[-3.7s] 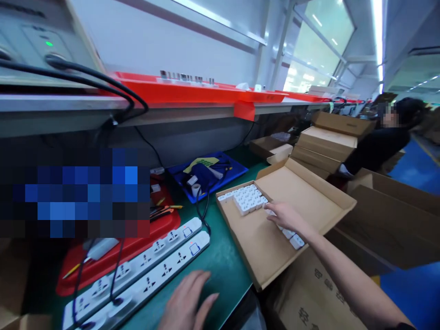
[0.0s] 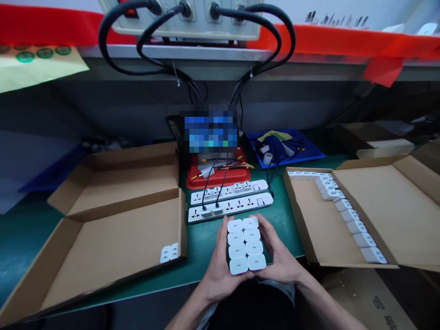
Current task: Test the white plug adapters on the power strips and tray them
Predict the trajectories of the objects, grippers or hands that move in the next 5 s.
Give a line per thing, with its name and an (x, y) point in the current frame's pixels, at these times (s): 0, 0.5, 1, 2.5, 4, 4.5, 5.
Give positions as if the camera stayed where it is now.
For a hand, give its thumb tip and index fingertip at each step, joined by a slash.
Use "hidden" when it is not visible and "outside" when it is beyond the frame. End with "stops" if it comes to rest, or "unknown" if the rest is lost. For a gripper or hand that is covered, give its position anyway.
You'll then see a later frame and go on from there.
white plug adapter: (235, 226) (234, 226) (235, 226) (240, 205) stops
white plug adapter: (250, 224) (249, 223) (249, 223) (252, 202) stops
white plug adapter: (236, 238) (235, 238) (236, 236) hidden (228, 229) stops
white plug adapter: (252, 236) (251, 235) (251, 233) (259, 221) stops
white plug adapter: (237, 251) (237, 251) (237, 248) (229, 237) stops
white plug adapter: (254, 247) (253, 247) (253, 245) (260, 230) stops
white plug adapter: (239, 266) (238, 264) (239, 262) (231, 245) stops
white plug adapter: (256, 262) (256, 260) (256, 258) (261, 238) stops
black test cable: (206, 187) (206, 187) (206, 187) (206, 187) (232, 183) (237, 180) (239, 178)
black test cable: (222, 186) (222, 186) (222, 186) (222, 186) (257, 178) stops
left hand: (254, 273)/(223, 217) (254, 271)/(223, 218) (255, 272)/(228, 217) (237, 205)/(239, 203) (239, 199)/(240, 204) stops
right hand: (251, 272)/(256, 216) (251, 270)/(256, 214) (251, 268)/(251, 216) (257, 203)/(250, 200) (255, 198)/(256, 201) stops

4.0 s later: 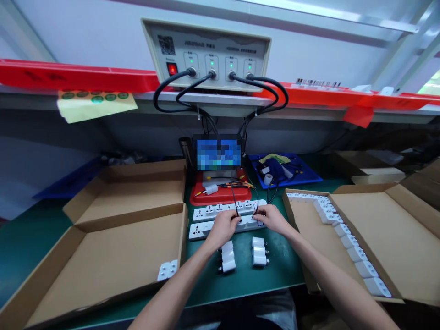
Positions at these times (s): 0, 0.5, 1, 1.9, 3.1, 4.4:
white plug adapter: (207, 232) (207, 232) (207, 232) (207, 232) (206, 221) (164, 269)
white plug adapter: hidden hidden hidden hidden (226, 220) (173, 266)
white plug adapter: (258, 242) (258, 242) (258, 242) (258, 242) hidden (245, 232)
black test cable: (257, 197) (256, 199) (256, 197) (253, 197) (247, 197) (247, 197)
left hand: (239, 217)/(240, 222) (240, 216)/(242, 220) (240, 219)/(241, 223) (240, 219)/(241, 223) (206, 223)/(212, 217) (227, 267)/(232, 251)
right hand: (254, 217)/(255, 220) (254, 217)/(254, 220) (254, 217)/(255, 220) (253, 216)/(253, 220) (220, 223)/(217, 217) (247, 233)/(241, 227)

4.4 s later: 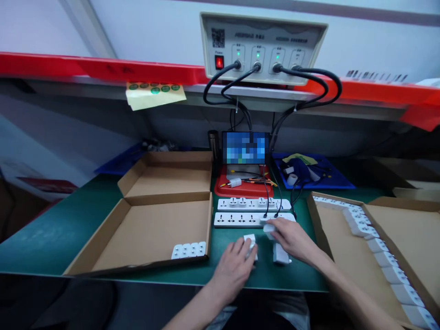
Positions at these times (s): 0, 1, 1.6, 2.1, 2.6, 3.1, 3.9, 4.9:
white plug adapter: (249, 241) (230, 217) (232, 220) stops
white plug adapter: (269, 229) (243, 219) stops
white plug adapter: (280, 249) (280, 249) (280, 249) (280, 249) (280, 249) (280, 249) (280, 249) (280, 217)
black test cable: (267, 197) (267, 197) (272, 192) (236, 189) (235, 193) stops
black test cable: (280, 197) (280, 197) (287, 193) (257, 193) (251, 194) stops
left hand: (250, 258)/(256, 245) (227, 219)/(232, 218) (266, 215)/(268, 217) (232, 211)/(229, 218) (229, 213)/(231, 218) (245, 215)/(245, 213) (268, 218)/(263, 204) (242, 248)/(246, 235)
right hand: (272, 230)/(265, 223) (265, 219)/(262, 218) (278, 212)/(278, 214) (247, 214)/(246, 216) (245, 214)/(244, 215) (273, 221)/(269, 212) (270, 219)/(267, 214) (283, 221)/(276, 212)

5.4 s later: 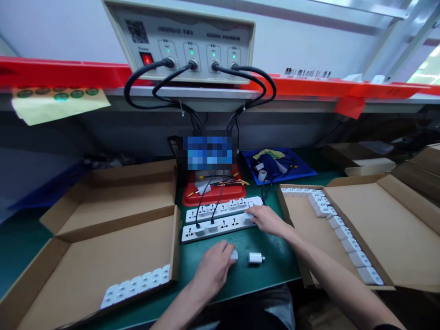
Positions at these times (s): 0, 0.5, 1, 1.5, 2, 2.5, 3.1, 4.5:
white plug adapter: (233, 255) (233, 220) (234, 221) stops
white plug adapter: (255, 258) (255, 258) (255, 258) (255, 258) (255, 258) (255, 258) (255, 258) (235, 241)
black test cable: (201, 204) (201, 204) (199, 200) (197, 199) (230, 196) stops
black test cable: (218, 202) (218, 202) (218, 199) (237, 192) (250, 195) (250, 196) (246, 193) (246, 193)
left hand: (228, 257)/(234, 253) (229, 223)/(235, 221) (200, 220)/(197, 222) (198, 221)/(201, 224) (235, 215)/(237, 219) (235, 217)/(236, 221) (196, 232)/(201, 228) (163, 236)/(161, 251)
right hand: (253, 219)/(245, 215) (252, 220)/(246, 219) (222, 223)/(220, 218) (231, 211)/(233, 215) (248, 214)/(250, 219) (248, 214)/(250, 218) (233, 218)/(236, 221) (237, 241)/(231, 237)

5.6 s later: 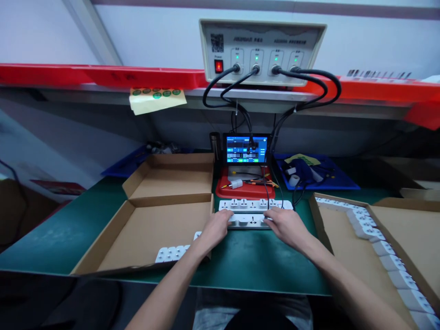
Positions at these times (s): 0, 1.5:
black test cable: (267, 195) (234, 195)
black test cable: (283, 195) (253, 196)
right hand: (266, 219)/(267, 220) (246, 215)/(245, 218)

